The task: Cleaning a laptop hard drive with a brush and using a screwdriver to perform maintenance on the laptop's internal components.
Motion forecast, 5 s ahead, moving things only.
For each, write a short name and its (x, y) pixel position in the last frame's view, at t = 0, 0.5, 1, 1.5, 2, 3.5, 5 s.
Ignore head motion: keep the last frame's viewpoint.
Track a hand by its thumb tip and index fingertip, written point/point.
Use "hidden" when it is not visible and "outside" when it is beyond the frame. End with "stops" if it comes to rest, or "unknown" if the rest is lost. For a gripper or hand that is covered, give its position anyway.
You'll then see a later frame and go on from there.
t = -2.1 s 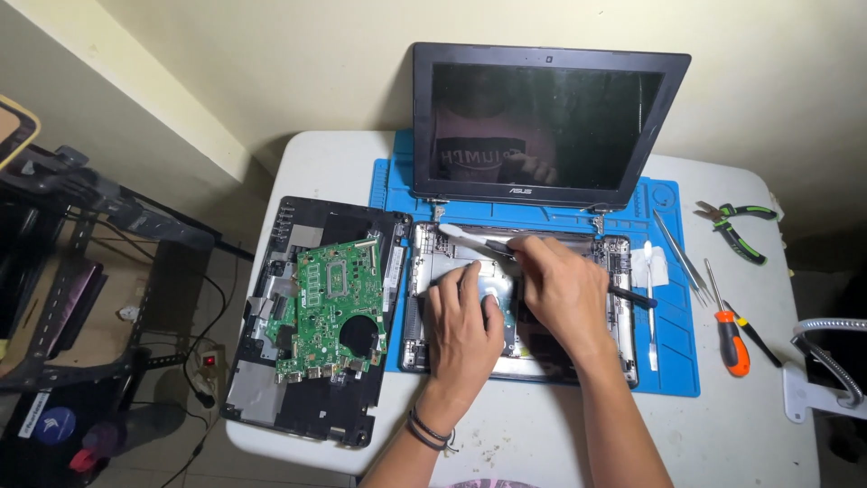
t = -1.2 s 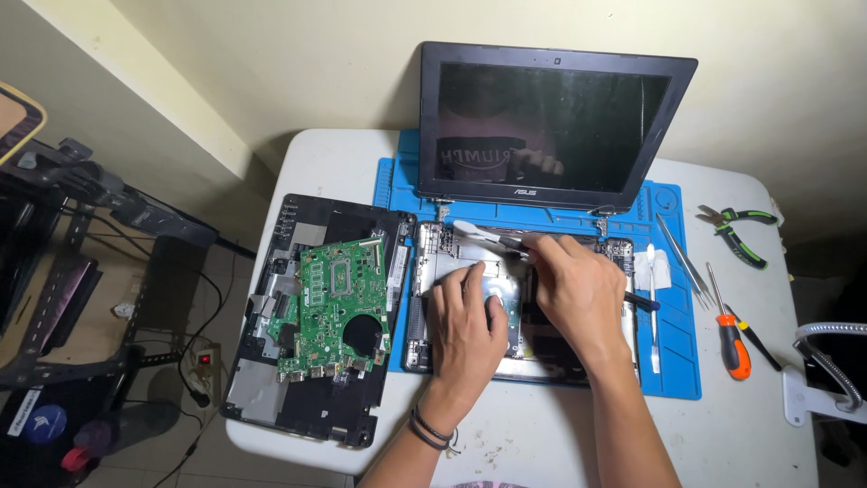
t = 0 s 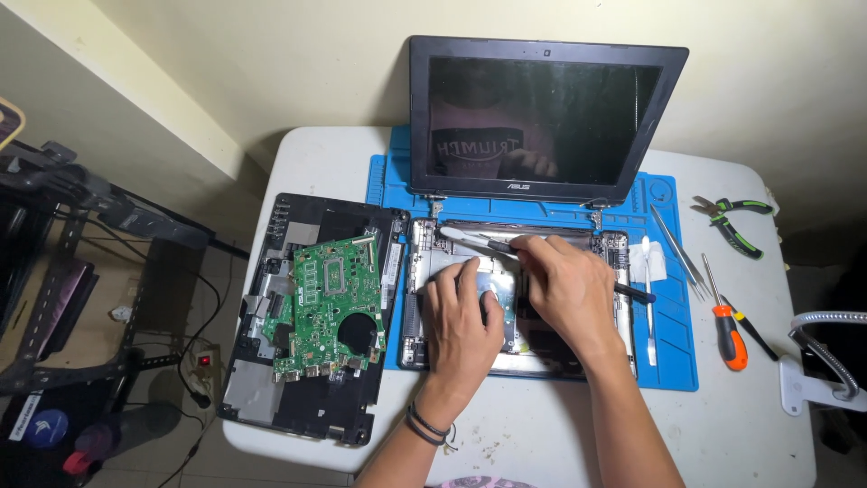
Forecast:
black and white toothbrush: (503, 248) (537, 264) (534, 285) (549, 288) (484, 278) stops
black precision screwdriver with blue cap: (580, 274) (587, 267) (592, 261) (589, 261) (600, 266) (526, 271) (480, 256)
left hand: (487, 296)/(478, 261) (487, 291)/(467, 247) (505, 292)/(509, 268) (526, 295)/(527, 262) (521, 292)/(514, 277) (493, 289)/(487, 280) (495, 289)/(485, 284)
right hand: (524, 253)/(515, 251) (564, 268)/(554, 266) (549, 298)/(546, 291) (600, 271)/(602, 261) (620, 275)/(612, 267) (539, 281)/(539, 276) (474, 260)/(479, 252)

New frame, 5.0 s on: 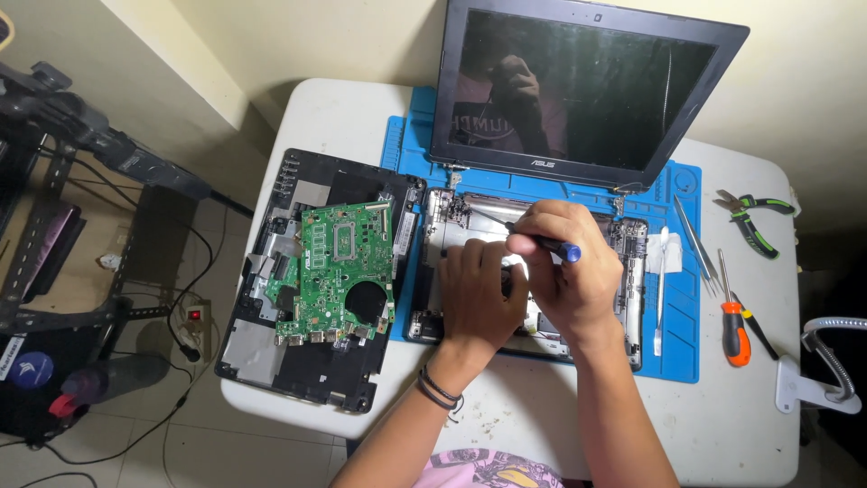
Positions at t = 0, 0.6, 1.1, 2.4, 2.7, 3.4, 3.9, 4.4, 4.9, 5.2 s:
black precision screwdriver with blue cap: (526, 233) (545, 236) (541, 235) (530, 233) (526, 232) (523, 224) (541, 204) (567, 203) (556, 196) (568, 203)
left hand: (516, 269)/(506, 262) (506, 262)/(499, 252) (507, 262)/(498, 252) (507, 264)/(498, 252) (509, 264)/(499, 253) (508, 261)/(495, 251) (502, 271)/(447, 218) stops
right hand: (515, 237)/(520, 229) (542, 237)/(547, 229) (537, 237)/(543, 227) (514, 234)/(522, 226) (512, 234)/(525, 208) (514, 225)/(520, 216) (556, 196)/(550, 200) (605, 193)/(591, 194) (569, 183)/(561, 185) (594, 197)/(583, 191)

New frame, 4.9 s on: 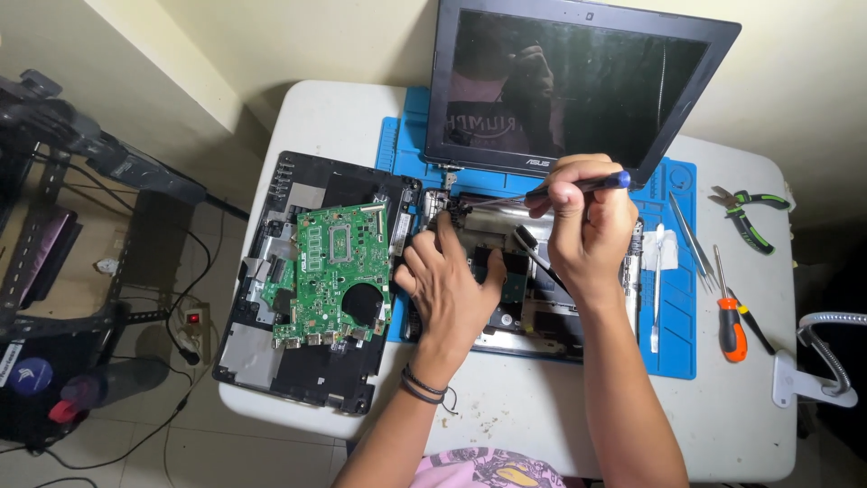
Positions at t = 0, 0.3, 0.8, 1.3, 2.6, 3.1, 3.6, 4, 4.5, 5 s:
black precision screwdriver with blue cap: (549, 194) (560, 200) (561, 208) (556, 207) stops
right hand: (561, 181)/(554, 182) (586, 194)/(576, 188) (585, 207)/(575, 200) (583, 203)/(573, 199) (572, 209)/(565, 204) (587, 208)/(576, 202) (587, 213)/(578, 207) (591, 212)/(580, 206) (584, 211)/(576, 205) (582, 212)/(574, 208)

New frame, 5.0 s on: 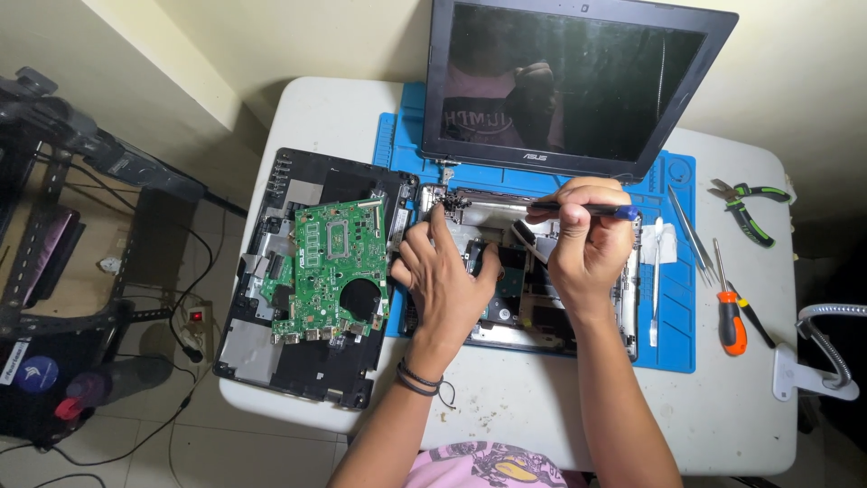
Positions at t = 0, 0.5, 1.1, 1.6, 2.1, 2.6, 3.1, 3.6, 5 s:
black precision screwdriver with blue cap: (549, 207) (555, 206) (557, 209) (556, 206) (560, 213) (603, 228) (565, 255) (563, 236) (576, 230)
right hand: (576, 205)/(569, 202) (592, 205)/(580, 200) (593, 209)/(580, 202) (592, 205)/(580, 200) (601, 212)/(588, 206) (657, 219)/(669, 219) (609, 267)/(610, 267) (596, 240)/(586, 233) (627, 236)/(603, 232)

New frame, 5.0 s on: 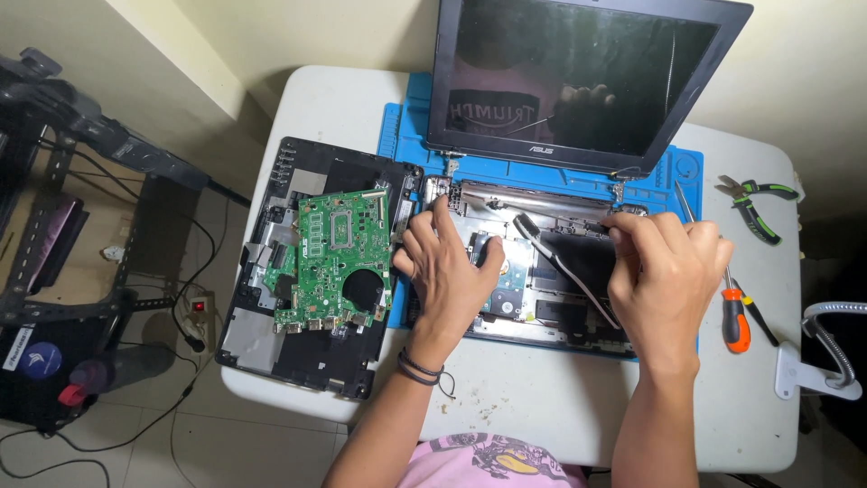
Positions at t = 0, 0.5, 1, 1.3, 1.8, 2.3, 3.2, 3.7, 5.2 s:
left hand: (495, 242)/(443, 200) (491, 234)/(442, 201) (467, 226)/(448, 200) stops
right hand: (634, 230)/(610, 226) (624, 226)/(598, 228) (622, 227)/(598, 227) (624, 230)/(593, 225) (627, 231)/(587, 223) (632, 234)/(594, 228) stops

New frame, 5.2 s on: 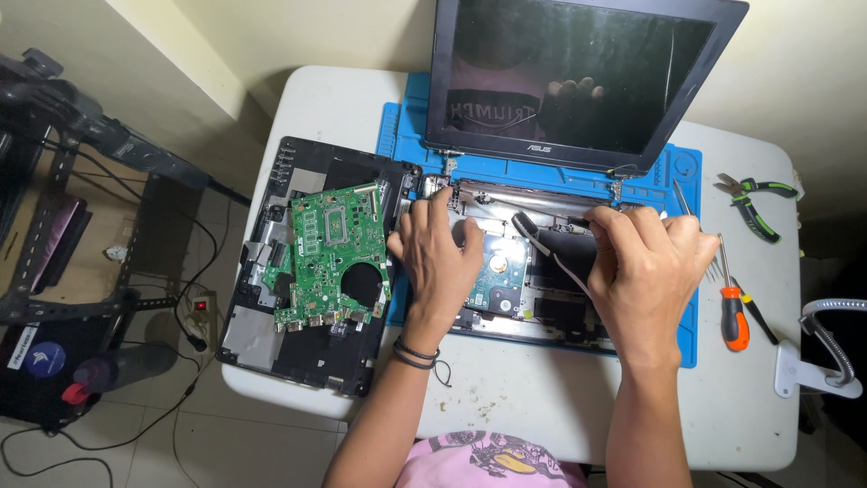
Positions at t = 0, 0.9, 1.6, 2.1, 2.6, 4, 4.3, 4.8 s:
black precision screwdriver with blue cap: (573, 221) (574, 220) (608, 242) (610, 243) (612, 243) (597, 238) (569, 226) (545, 217)
right hand: (622, 226)/(594, 223) (628, 229)/(597, 222) (643, 248)/(632, 248) (643, 250)/(635, 250) (644, 250)/(636, 250) (629, 241)/(622, 241) (597, 228)/(590, 224) (598, 215)/(563, 223)

